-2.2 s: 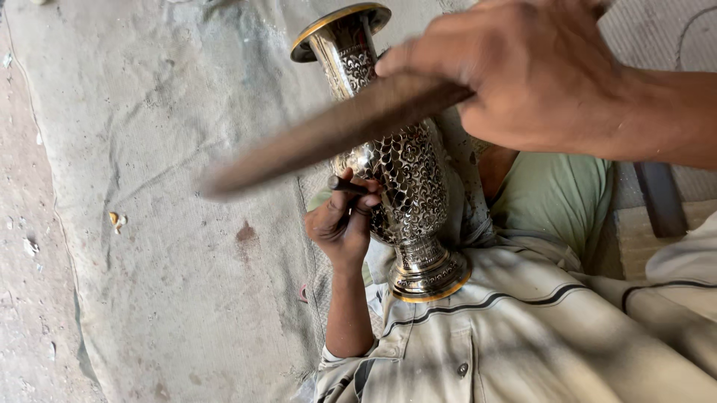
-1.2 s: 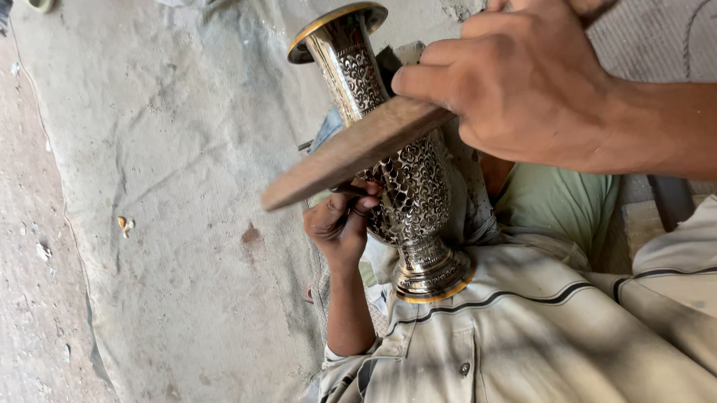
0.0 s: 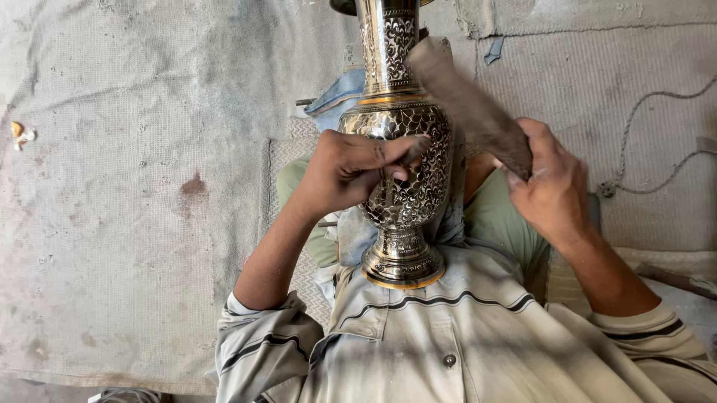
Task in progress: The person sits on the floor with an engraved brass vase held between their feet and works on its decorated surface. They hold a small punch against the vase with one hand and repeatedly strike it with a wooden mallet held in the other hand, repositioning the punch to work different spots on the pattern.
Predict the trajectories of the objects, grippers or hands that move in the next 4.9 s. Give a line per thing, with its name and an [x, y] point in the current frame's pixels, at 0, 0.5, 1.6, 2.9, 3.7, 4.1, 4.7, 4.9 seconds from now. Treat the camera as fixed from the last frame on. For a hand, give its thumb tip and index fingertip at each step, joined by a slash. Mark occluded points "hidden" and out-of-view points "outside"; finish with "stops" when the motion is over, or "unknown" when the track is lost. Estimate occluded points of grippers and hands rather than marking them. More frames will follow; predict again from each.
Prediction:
flat wooden mallet stick: [484, 121] [584, 80] [492, 105] [510, 95] [528, 130] [503, 138] [554, 118] [577, 97]
plain dark metal punch: [410, 156] [422, 155] [408, 147] [440, 150] [432, 152] [420, 151] stops
left hand: [388, 171]/[420, 136] [387, 167]/[423, 140] [404, 163]/[414, 129] [393, 166]/[449, 140] [399, 171]/[442, 143] [389, 161]/[437, 128] [394, 160]/[427, 130] [386, 161]/[424, 134]
right hand: [499, 161]/[519, 124] [519, 142]/[525, 118] [521, 97]/[527, 72] [505, 144]/[526, 120] [529, 166]/[546, 135] [527, 142]/[544, 123] [524, 143]/[540, 116] [520, 144]/[532, 121]

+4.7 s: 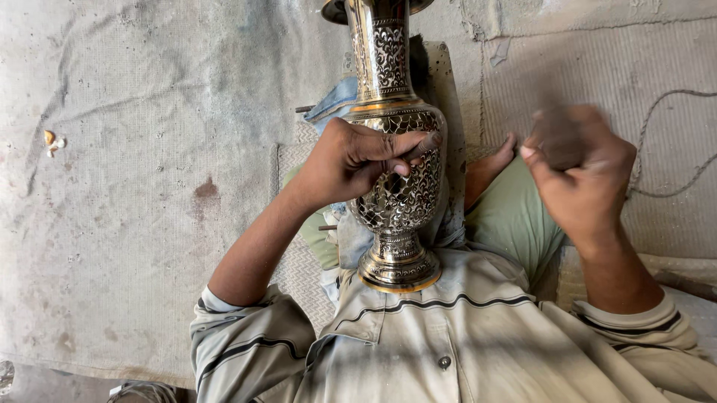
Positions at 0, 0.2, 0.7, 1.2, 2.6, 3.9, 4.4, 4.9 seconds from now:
flat wooden mallet stick: [555, 121] [577, 99] [498, 138] [523, 130] [547, 167] [523, 167] [476, 126] [478, 81]
plain dark metal punch: [419, 150] [417, 151] [413, 154] [419, 151] [285, 276] stops
metal punch with red band: hidden hidden hidden hidden hidden [366, 155] [392, 168] [391, 168]
left hand: [394, 164]/[424, 135] [386, 165]/[422, 138] [389, 166]/[423, 138] [387, 162]/[426, 137] [294, 287]/[281, 290] [382, 174]/[351, 118] [380, 180]/[389, 138] [379, 183]/[386, 147]
right hand: [525, 146]/[539, 119] [521, 148]/[531, 124] [527, 145]/[536, 124] [524, 148]/[538, 128] [537, 191]/[543, 174] [483, 216]/[494, 187] [510, 148]/[511, 119] [506, 122]/[502, 86]

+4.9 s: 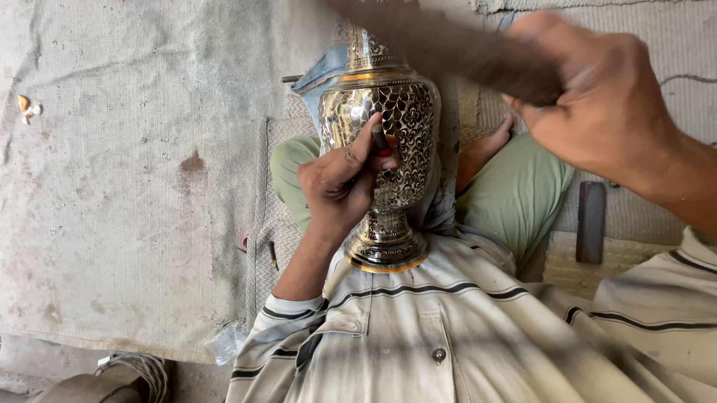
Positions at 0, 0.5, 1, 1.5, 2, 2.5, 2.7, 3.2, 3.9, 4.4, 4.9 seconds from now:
flat wooden mallet stick: [476, 54] [456, 92] [490, 55] [499, 58] [432, 113] [402, 94] [433, 96] [446, 90] [406, 33] [358, 18] [422, 79]
metal punch with red band: [382, 146] [385, 147] [386, 147] [385, 149] [366, 158] [352, 154] [352, 153] [357, 142] stops
left hand: [370, 161]/[378, 123] [377, 163]/[386, 129] [373, 165]/[386, 120] [375, 166]/[386, 128] [369, 167]/[371, 143] [355, 166]/[355, 134] [357, 164]/[352, 126] [363, 154]/[355, 119] [361, 150]/[356, 116] [352, 146]/[341, 120] [362, 145]/[338, 116]
right hand: [503, 100]/[501, 61] [498, 95]/[495, 67] [493, 91]/[487, 64] [476, 111]/[482, 70] [486, 116]/[465, 90] [476, 123]/[466, 94] [480, 91]/[461, 71] [497, 93]/[478, 83] [456, 88]/[442, 58] [467, 74]/[438, 46] [467, 69]/[426, 51]

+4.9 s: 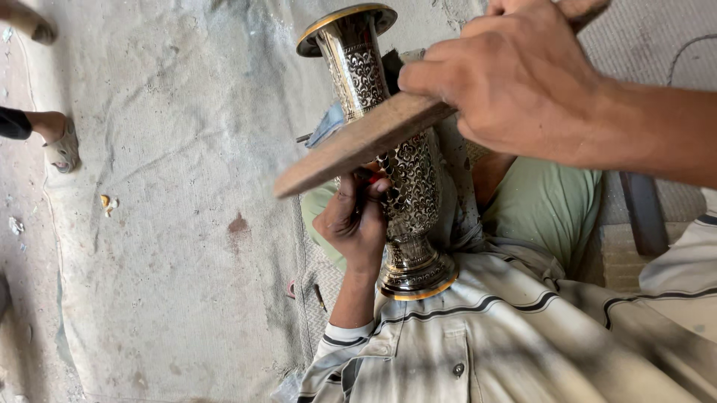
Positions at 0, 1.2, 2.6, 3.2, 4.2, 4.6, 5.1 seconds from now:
flat wooden mallet stick: [414, 112] [343, 82] [419, 76] [391, 107] [342, 91] [351, 100] [370, 34]
left hand: [377, 180]/[348, 160] [382, 176]/[359, 153] [379, 171]/[346, 147] [378, 169]/[346, 147] [383, 170]/[356, 148] [387, 169]/[366, 151] [384, 167]/[351, 147]
right hand: [454, 93]/[412, 88] [454, 99]/[416, 85] [452, 70]/[413, 53] [421, 84]/[394, 85] [428, 97]/[400, 70] [449, 93]/[421, 80] [401, 75]/[370, 54]

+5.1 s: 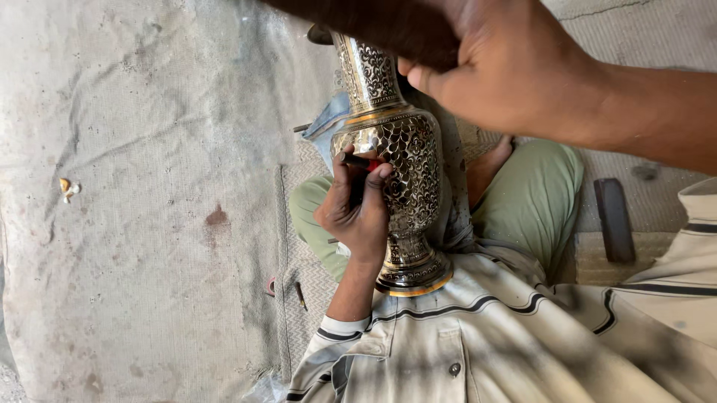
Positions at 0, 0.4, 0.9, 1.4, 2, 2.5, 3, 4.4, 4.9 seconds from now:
flat wooden mallet stick: [387, 25] [443, 64] [483, 142] [492, 162] [482, 176] [565, 154] [492, 174] [489, 147] [483, 149]
metal punch with red band: [366, 163] [334, 158] [415, 176] [416, 178] [413, 180] [419, 182] [419, 182] [432, 171] [436, 175]
left hand: [380, 165]/[349, 142] [356, 164]/[326, 140] [383, 191]/[429, 153] [385, 193]/[434, 159] [377, 193]/[422, 172] [379, 192]/[430, 170] [381, 190]/[434, 167] [408, 188]/[452, 154] [412, 192]/[455, 164]
right hand: [413, 70]/[385, 45] [515, 62]/[495, 45] [488, 194]/[504, 163] [517, 174]/[532, 150] [514, 197]/[518, 181] [510, 195]/[523, 177] [513, 191]/[520, 178] [504, 179]/[514, 153] [499, 190]/[506, 174]

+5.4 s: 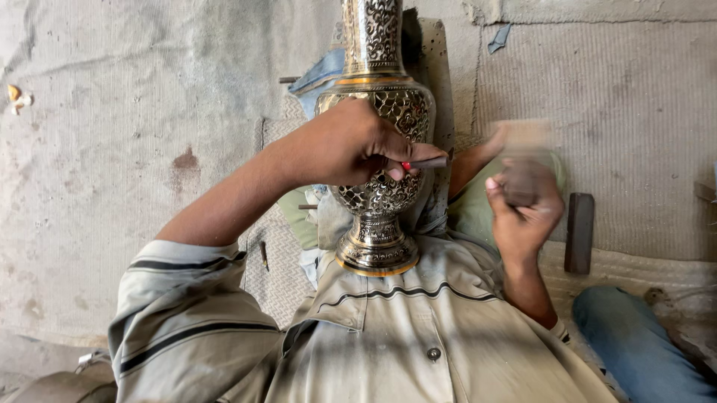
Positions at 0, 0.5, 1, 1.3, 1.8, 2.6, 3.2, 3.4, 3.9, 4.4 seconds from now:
flat wooden mallet stick: [523, 162] [505, 140] [529, 132] [462, 150] [475, 141] [458, 145] [464, 160] [487, 149] [525, 154] [528, 184]
metal punch with red band: [419, 165] [414, 155] [410, 152] [403, 153] [401, 151] [402, 150] [404, 155] [418, 168] [420, 178] [422, 182]
left hand: [397, 177]/[416, 165] [370, 165]/[439, 140] [369, 167]/[433, 134] [367, 166]/[430, 133] [359, 162]/[420, 134] [369, 164]/[418, 139] [370, 160]/[432, 139] [396, 186]/[445, 159] [397, 192]/[440, 170] [401, 193]/[437, 178]
right hand: [486, 176]/[508, 163] [482, 180]/[499, 162] [480, 172]/[495, 152] [476, 169]/[491, 151] [472, 165]/[486, 150] [476, 170]/[481, 149] [475, 178]/[491, 163] [467, 186]/[487, 172] [475, 187]/[511, 149] [473, 188]/[495, 168]

